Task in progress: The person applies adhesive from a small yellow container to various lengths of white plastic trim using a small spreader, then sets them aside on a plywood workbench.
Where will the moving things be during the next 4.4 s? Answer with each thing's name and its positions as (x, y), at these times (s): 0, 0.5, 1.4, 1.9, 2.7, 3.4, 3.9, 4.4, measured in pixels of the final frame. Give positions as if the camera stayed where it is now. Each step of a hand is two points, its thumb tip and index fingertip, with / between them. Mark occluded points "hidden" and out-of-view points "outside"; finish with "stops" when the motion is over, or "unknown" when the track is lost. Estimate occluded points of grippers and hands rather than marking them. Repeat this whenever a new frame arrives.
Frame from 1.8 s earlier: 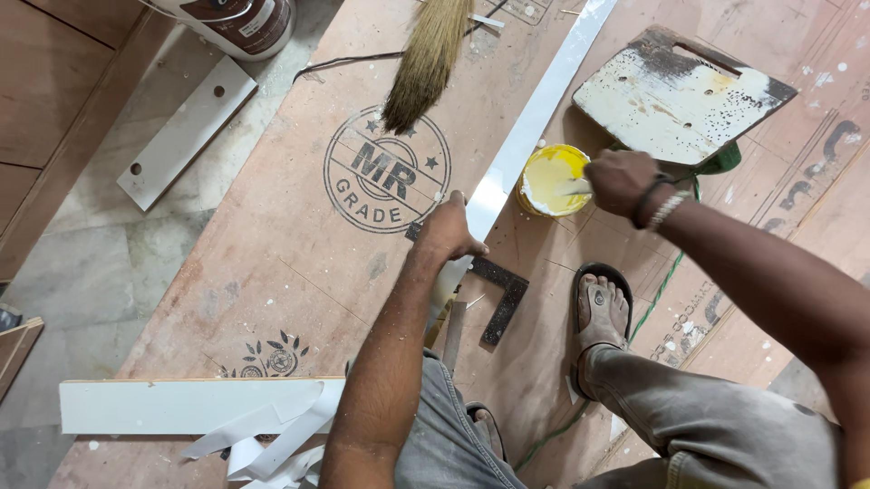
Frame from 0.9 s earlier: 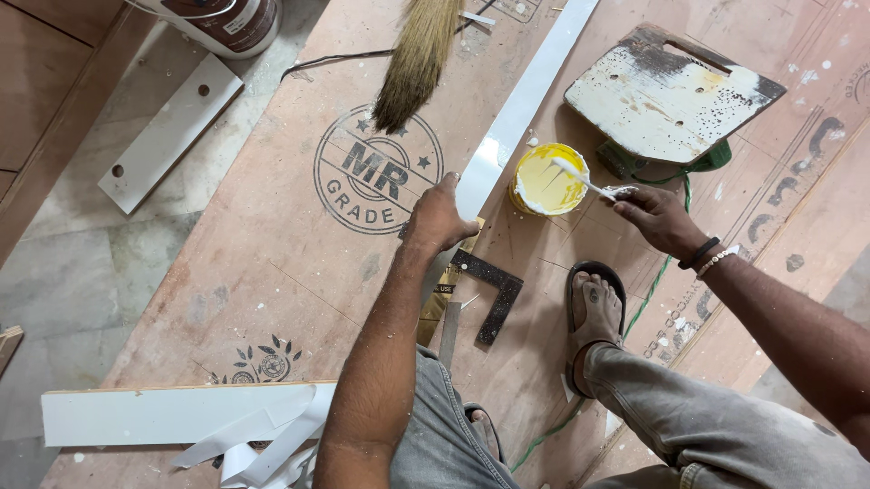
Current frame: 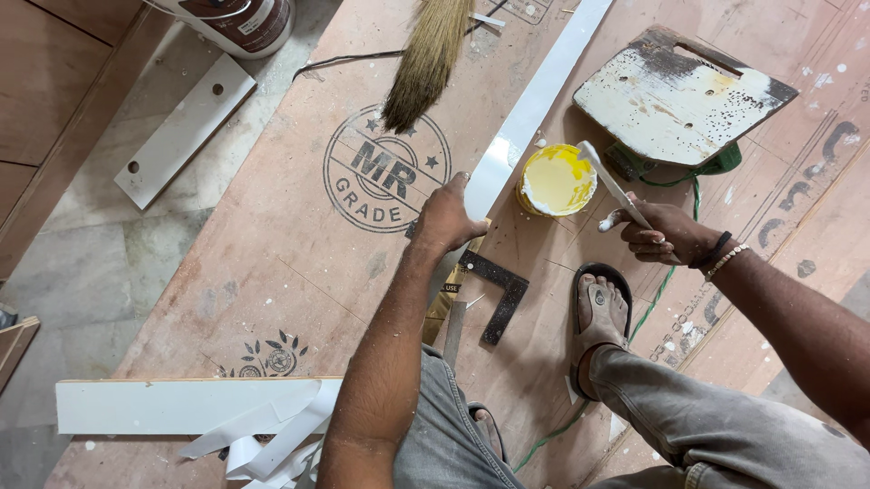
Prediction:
small flat glue spreader: (614, 189) (601, 193) (561, 164) (526, 190) (552, 156) (517, 185) (535, 145) (508, 218)
left hand: (488, 226)/(469, 185) (489, 226)/(471, 186) (489, 230)/(466, 179) (492, 226)/(469, 176) (483, 223)/(471, 185) (472, 199)/(468, 178) (454, 169)/(470, 186) (417, 157)/(452, 168)
right hand: (634, 193)/(608, 231) (619, 211)/(615, 228) (579, 190)/(579, 192) (550, 218)/(553, 193) (586, 177)/(575, 200) (533, 222)/(544, 211) (552, 174)/(551, 172) (522, 256)/(529, 232)

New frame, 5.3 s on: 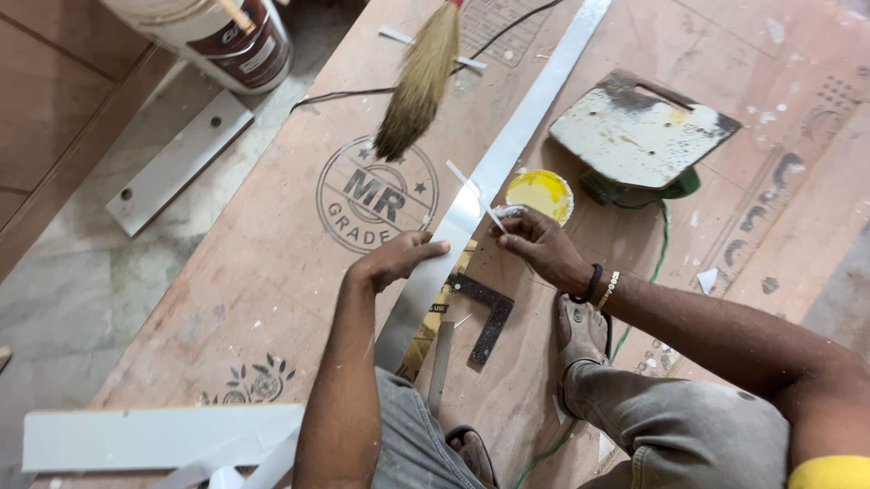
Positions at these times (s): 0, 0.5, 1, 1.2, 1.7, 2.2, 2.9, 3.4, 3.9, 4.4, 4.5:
long white plastic trim strip: (466, 211) (462, 211) (443, 207) (451, 211) (457, 213) (449, 222) (448, 234) (447, 236) (417, 238) (419, 249) (427, 246)
small flat glue spreader: (478, 198) (484, 197) (490, 240) (508, 183) (451, 219) (491, 231) (468, 285) (419, 269) (413, 232) (496, 175) (491, 185)
left hand: (446, 245)/(438, 250) (449, 254)/(438, 252) (446, 258)/(431, 230) (448, 270)/(435, 232) (450, 269)/(443, 244) (393, 210)/(429, 236) (379, 211)/(422, 232) (372, 210)/(423, 230) (359, 251)/(409, 276) (394, 262)/(420, 266) (402, 261)/(427, 268)
right hand: (501, 236)/(496, 218) (507, 221)/(504, 217) (509, 271)/(514, 255) (522, 213)/(523, 206) (467, 255)/(473, 239) (505, 263)/(509, 253) (483, 322)/(488, 295) (445, 302)/(438, 282) (440, 270)/(434, 252) (529, 198)/(522, 195) (518, 210)/(514, 205)

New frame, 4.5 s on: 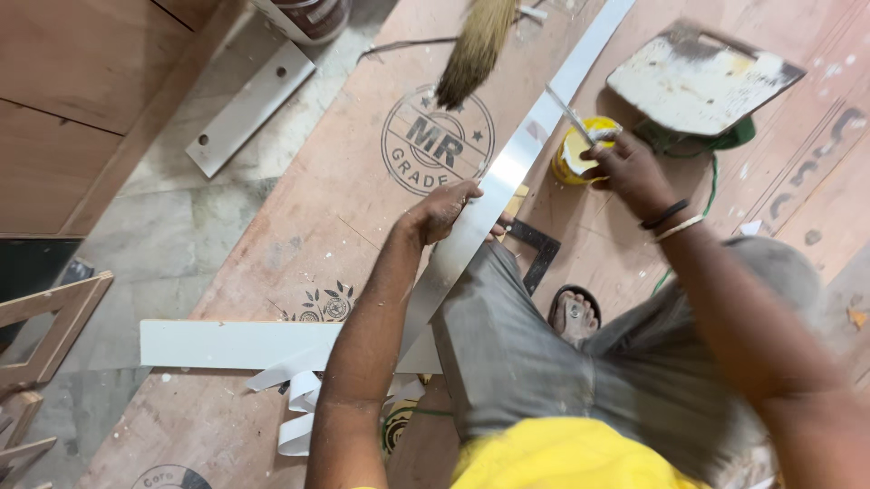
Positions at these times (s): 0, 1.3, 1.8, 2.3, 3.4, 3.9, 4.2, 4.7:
long white plastic trim strip: (503, 177) (530, 164) (530, 168) (526, 170) (523, 163) (529, 164) (528, 152) (528, 142)
small flat glue spreader: (572, 118) (574, 129) (546, 185) (562, 140) hidden (603, 151) (617, 167) (631, 146)
left hand: (478, 189)/(500, 200) (497, 182)/(516, 201) (495, 159)/(521, 193) (475, 159)/(507, 200) (468, 215)/(461, 233) (458, 231)/(470, 232) (463, 199)/(477, 201) (469, 187)/(480, 189)
right hand: (599, 147)/(594, 141) (593, 152)/(592, 154) (550, 221)/(561, 213) (579, 169)/(581, 171) (634, 134)/(633, 134) (626, 161)/(631, 160) (622, 192)/(629, 185) (632, 162)/(611, 164)

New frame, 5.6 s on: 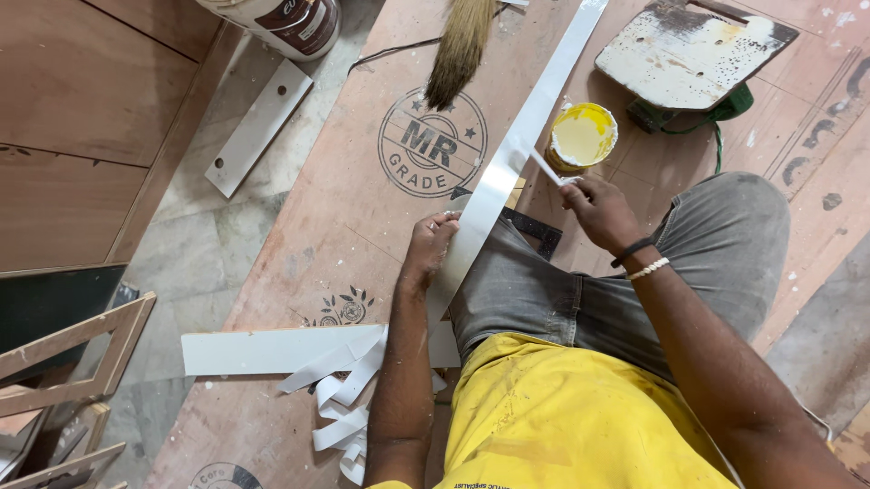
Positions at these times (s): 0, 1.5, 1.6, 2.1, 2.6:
long white plastic trim strip: (500, 177) (498, 190) (497, 191) (497, 194) (493, 197)
small flat glue spreader: (544, 166) (518, 172) (496, 180) (538, 212) (486, 193)
right hand: (564, 188)/(570, 202) (544, 192)/(544, 200) (527, 205)/(528, 206) (565, 246)/(567, 243) (517, 225)/(517, 218)

